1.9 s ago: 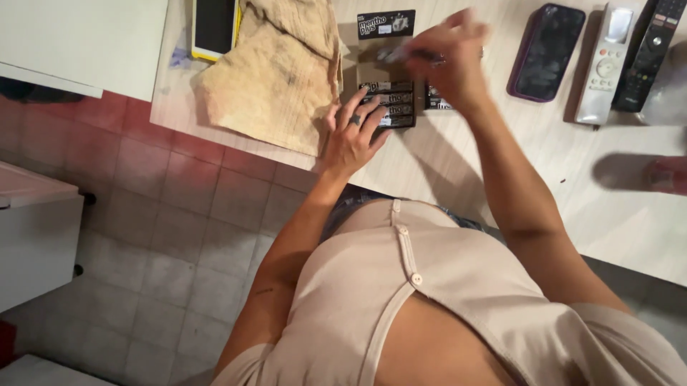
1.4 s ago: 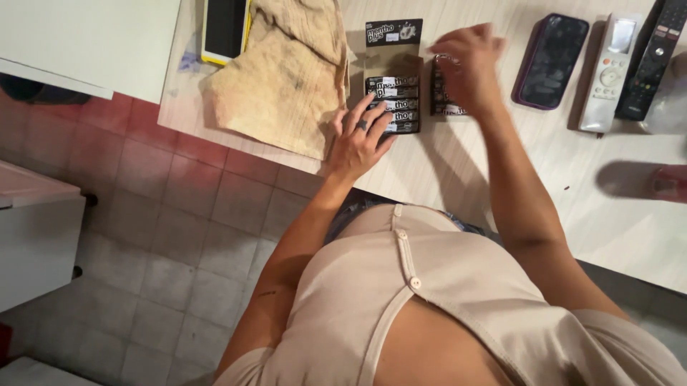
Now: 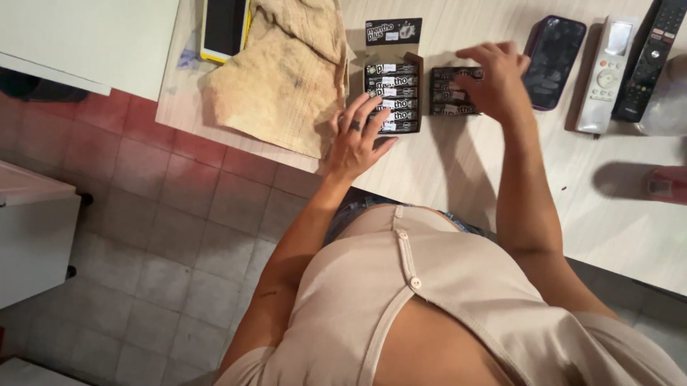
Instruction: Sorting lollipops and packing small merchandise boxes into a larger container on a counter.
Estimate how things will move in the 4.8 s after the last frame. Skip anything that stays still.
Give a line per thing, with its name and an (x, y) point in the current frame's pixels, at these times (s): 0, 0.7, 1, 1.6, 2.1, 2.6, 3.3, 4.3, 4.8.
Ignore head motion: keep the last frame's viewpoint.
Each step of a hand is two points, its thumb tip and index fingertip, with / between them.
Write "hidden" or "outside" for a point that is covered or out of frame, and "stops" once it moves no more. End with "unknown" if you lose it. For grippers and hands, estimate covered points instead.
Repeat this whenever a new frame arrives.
black mint pack: (455, 73) (395, 108) (394, 125) stops
black mint pack: (449, 86) (449, 86) (449, 86) (463, 85) (394, 114) stops
black mint pack: (451, 96) (451, 96) (451, 96) (451, 96) (451, 96) (462, 99) (394, 103) stops
black mint pack: (453, 109) (453, 109) (453, 109) (453, 109) (453, 109) (453, 109) (453, 109) (393, 87) (396, 86)
left hand: (397, 136)/(388, 110) (394, 133)/(369, 105) (392, 133)/(383, 122) (395, 136)/(385, 123) (394, 133)/(384, 121) (392, 127)/(402, 116) (391, 127)/(399, 114) (395, 128)/(398, 112) (370, 80)/(356, 51)
right hand: (460, 74)/(456, 52) (419, 109)/(419, 94) (407, 126)/(406, 124) (469, 89)/(475, 64) (404, 115)/(400, 110) (455, 109)/(457, 88) (398, 104)/(397, 92) (407, 92)/(403, 81) (425, 90)/(422, 66)

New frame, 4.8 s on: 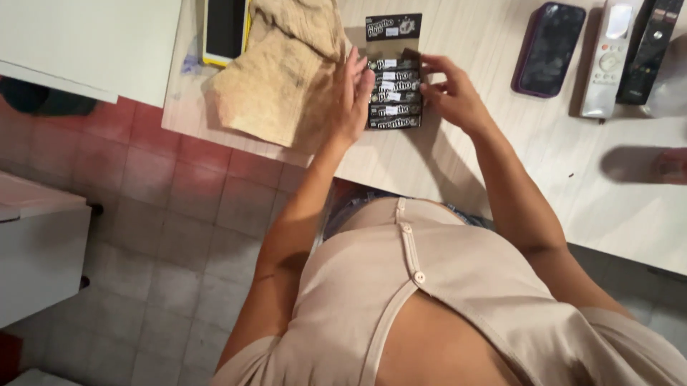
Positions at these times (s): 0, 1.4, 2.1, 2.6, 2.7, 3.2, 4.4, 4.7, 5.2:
black Mentho Plus display box: (394, 86) (402, 78) outside outside outside outside stops
left hand: (369, 77)/(355, 50) (377, 106)/(368, 69) outside outside outside outside outside outside outside
right hand: (424, 85)/(420, 61) (422, 120)/(429, 54) outside outside outside outside (427, 113)/(430, 83) (422, 103)/(422, 88) (429, 130)/(431, 99)

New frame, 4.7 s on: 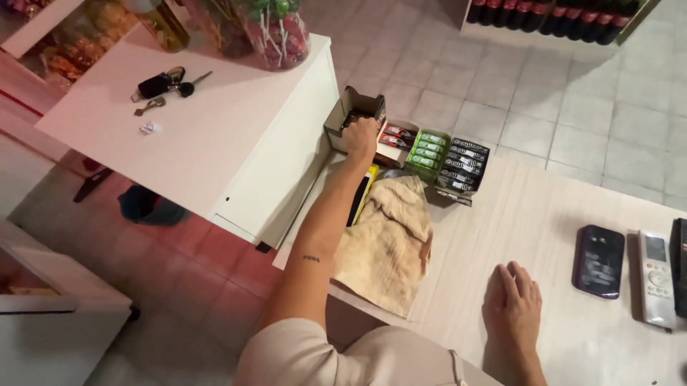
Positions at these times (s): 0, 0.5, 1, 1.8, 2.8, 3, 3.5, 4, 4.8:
open Rocklets cardboard box: (356, 120) (426, 104) (473, 277) (470, 269) stops
black Rocklets candy packet: hidden hidden hidden hidden (486, 265) (489, 257) (503, 230) (529, 229) (529, 230)
black Rocklets candy packet: hidden hidden hidden hidden hidden hidden (483, 252) (464, 229) (548, 218)
left hand: (367, 135)/(369, 139) (405, 143)/(401, 144) (444, 258)/(445, 254) (460, 261)/(460, 259) (477, 268)/(481, 255) (488, 260)/(484, 244) (469, 256)/(470, 232) (456, 236)/(441, 209) (455, 212)/(453, 207)
right hand: (500, 284)/(500, 272) (499, 303)/(501, 278) (541, 295)/(545, 287) (524, 298)/(525, 290) (506, 278)/(520, 261) (495, 265)/(509, 249) (522, 234)/(530, 231) (536, 228)/(554, 221) (564, 219)/(576, 219)

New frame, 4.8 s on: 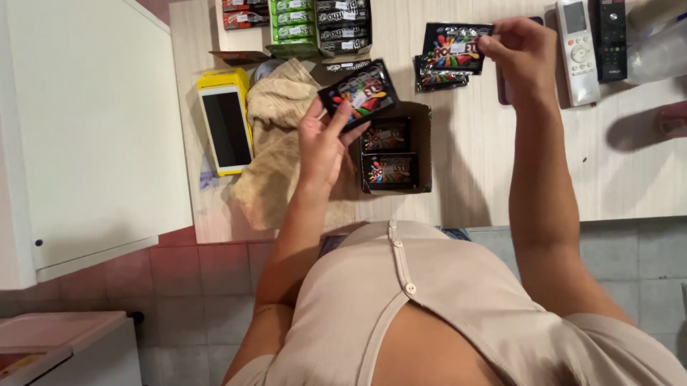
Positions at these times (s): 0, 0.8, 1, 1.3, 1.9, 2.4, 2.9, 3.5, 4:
black Rocklets candy packet: (360, 94) (410, 89) (453, 65) (446, 69) (446, 69) (446, 69) (446, 69) hidden hidden
black Rocklets candy packet: (385, 135) (385, 135) hidden hidden hidden hidden (457, 137) (456, 68) (470, 80)
left hand: (345, 105)/(342, 96) (396, 97)/(394, 82) (411, 119)/(411, 101) (383, 146)/(394, 145) (375, 132)/(382, 134) (382, 137)/(382, 134) (445, 147)/(431, 122) (383, 168)/(398, 165) (395, 159)/(401, 156)
right hand: (475, 41)/(488, 35) (442, 70)/(448, 39) (477, 50)/(488, 35) (466, 53)/(480, 42) (489, 77)/(494, 76) (477, 110)/(481, 103) (463, 128)/(467, 104) (466, 56)/(479, 43) (463, 73)/(470, 64)

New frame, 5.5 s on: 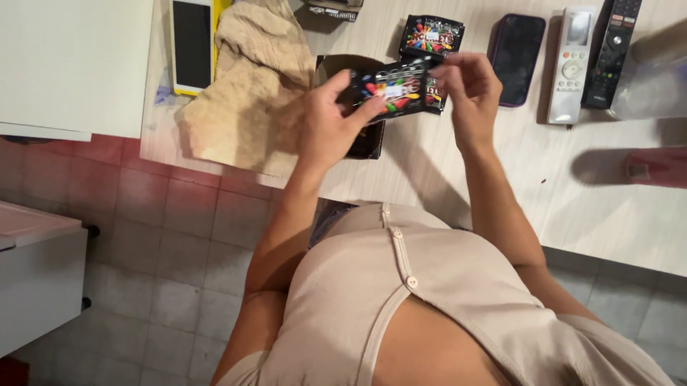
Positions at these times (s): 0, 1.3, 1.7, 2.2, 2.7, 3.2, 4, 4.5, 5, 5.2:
black Rocklets candy packet: (393, 90) hidden hidden hidden hidden hidden hidden (409, 91) stops
black Rocklets candy packet: hidden (379, 106) (419, 84) (416, 89) (416, 89) (416, 89) (424, 83) (426, 68) (355, 133) (358, 133)
black Rocklets candy packet: hidden (345, 143) (348, 127) (352, 106) (348, 110) (363, 134) (352, 136) (352, 136) hidden hidden
left hand: (386, 96)/(375, 88) (365, 82)/(366, 65) (337, 121)/(346, 110) (348, 100)/(346, 86) (311, 106)/(307, 95) (325, 128)/(317, 102) stops
right hand: (449, 67)/(447, 63) (402, 99)/(422, 63) (431, 78)/(455, 64) (426, 75)/(441, 70) (366, 100)/(361, 83) (362, 112)/(359, 108) (432, 96)/(435, 66) (450, 58)/(454, 54) (362, 111)/(353, 113) (361, 120)/(362, 106)

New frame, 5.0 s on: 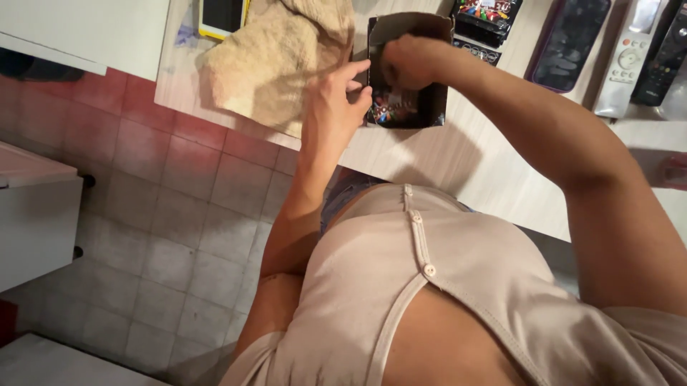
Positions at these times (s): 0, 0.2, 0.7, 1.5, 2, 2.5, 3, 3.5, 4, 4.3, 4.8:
black Rocklets candy packet: hidden hidden hidden hidden hidden hidden (483, 5) (483, 5) (483, 5) (483, 4) (435, 14)
black Rocklets candy packet: (486, 11) (486, 11) (486, 11) (486, 11) (486, 11) (483, 8) (406, 52) (393, 69) (403, 67) stops
black Rocklets candy packet: (477, 55) (477, 55) (471, 60) (405, 51) (398, 107) stops
left hand: (369, 90)/(366, 59) (370, 89)/(368, 58) (384, 102)/(385, 99) (388, 125)/(389, 106) (379, 136)/(371, 116) (376, 130)/(369, 109) (375, 131)/(367, 113) (375, 127)/(368, 111) (376, 124)/(370, 110) (376, 120)/(371, 105) (376, 119)/(372, 104)
right hand: (402, 82)/(392, 84) (398, 92)/(400, 78) (474, 56)/(474, 48) (428, 44)/(428, 38) (394, 73)/(398, 59) (487, 29)/outside (434, 36)/(436, 37) (406, 54)/(407, 66) outside (485, 22)/outside (463, 17)/outside

